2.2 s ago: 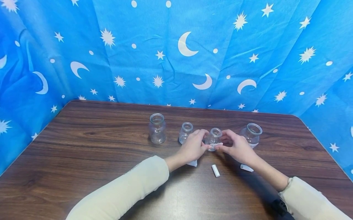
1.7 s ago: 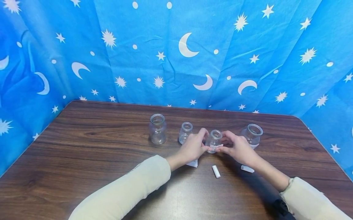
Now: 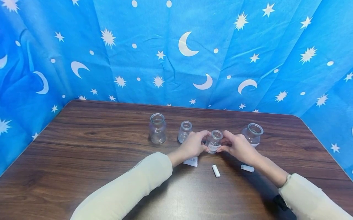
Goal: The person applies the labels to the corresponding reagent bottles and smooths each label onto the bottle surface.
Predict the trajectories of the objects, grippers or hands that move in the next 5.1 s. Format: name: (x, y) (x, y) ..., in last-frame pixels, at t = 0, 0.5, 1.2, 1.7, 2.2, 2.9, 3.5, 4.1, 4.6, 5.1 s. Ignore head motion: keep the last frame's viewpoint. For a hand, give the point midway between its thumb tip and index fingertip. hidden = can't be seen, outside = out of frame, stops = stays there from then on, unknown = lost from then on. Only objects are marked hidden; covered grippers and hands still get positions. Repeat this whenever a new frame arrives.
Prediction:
left hand: (213, 142) (212, 141) (213, 141) (214, 140) (213, 138) (209, 139) (190, 155) (190, 158) (189, 159) (191, 163)
right hand: (221, 145) (222, 145) (221, 144) (219, 145) (219, 144) (219, 137) (217, 152) (197, 160) (198, 162) (201, 164)

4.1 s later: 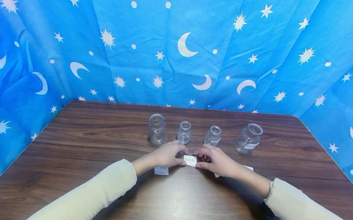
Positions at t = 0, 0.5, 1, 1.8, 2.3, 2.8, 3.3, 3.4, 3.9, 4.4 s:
white handwritten label: (190, 160) (191, 161) (192, 168) (197, 160) (196, 159) (194, 153) (194, 158) (194, 158) (193, 162) (180, 152)
curled white backing paper: hidden hidden hidden hidden hidden hidden hidden hidden (196, 163) (214, 155)
left hand: (190, 159) (189, 160) (190, 163) (191, 163) (190, 163) (190, 158) (194, 162) (194, 162) (190, 165) (179, 157)
right hand: (197, 160) (197, 162) (201, 165) (205, 155) (204, 155) (200, 158) (198, 163) (198, 163) (202, 166) (219, 159)

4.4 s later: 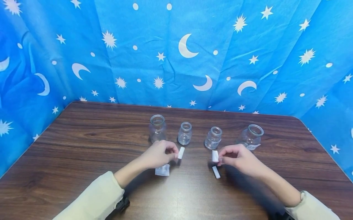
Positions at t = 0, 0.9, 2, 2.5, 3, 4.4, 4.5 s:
white handwritten label: (181, 153) (197, 154) (191, 150) (187, 146) stops
curled white backing paper: (215, 156) (191, 160) stops
left hand: (179, 157) (197, 154) (189, 150) (184, 145) (181, 138) stops
right hand: (219, 160) (201, 157) (196, 153) (193, 147) (192, 147) (192, 139) (191, 139)

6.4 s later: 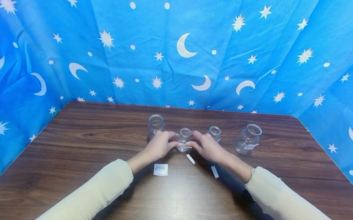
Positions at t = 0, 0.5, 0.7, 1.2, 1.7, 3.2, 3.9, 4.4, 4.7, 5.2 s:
left hand: (183, 141) (182, 143) (183, 143) (184, 142) (183, 140) (159, 170) (160, 168) (158, 163) (159, 161) (162, 161)
right hand: (191, 142) (188, 143) (189, 144) (192, 144) (193, 141) (170, 167) (169, 171) (170, 169) (173, 166) (177, 166)

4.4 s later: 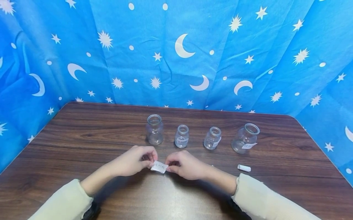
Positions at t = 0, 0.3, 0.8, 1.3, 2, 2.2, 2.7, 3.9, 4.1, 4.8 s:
white handwritten label: (159, 167) (161, 164) (164, 164) (164, 162) (167, 161) (167, 163) stops
left hand: (156, 163) (158, 161) (160, 161) (159, 156) (166, 160) (168, 161) (169, 163) (168, 164) stops
right hand: (169, 169) (171, 166) (175, 166) (175, 164) (173, 162) (171, 163) (171, 164) (174, 164) stops

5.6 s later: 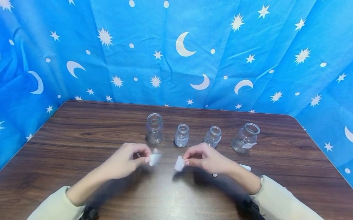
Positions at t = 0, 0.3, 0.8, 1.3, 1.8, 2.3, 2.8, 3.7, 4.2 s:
white handwritten label: (154, 159) (139, 153) (151, 154) (161, 153) (165, 154) stops
curled white backing paper: (179, 164) (181, 157) (167, 161) (166, 165) stops
left hand: (150, 160) (138, 156) (151, 157) (161, 156) (167, 158) (168, 159) (168, 160) (168, 155) (166, 154)
right hand: (187, 163) (186, 157) (173, 159) (168, 158) (171, 158) stops

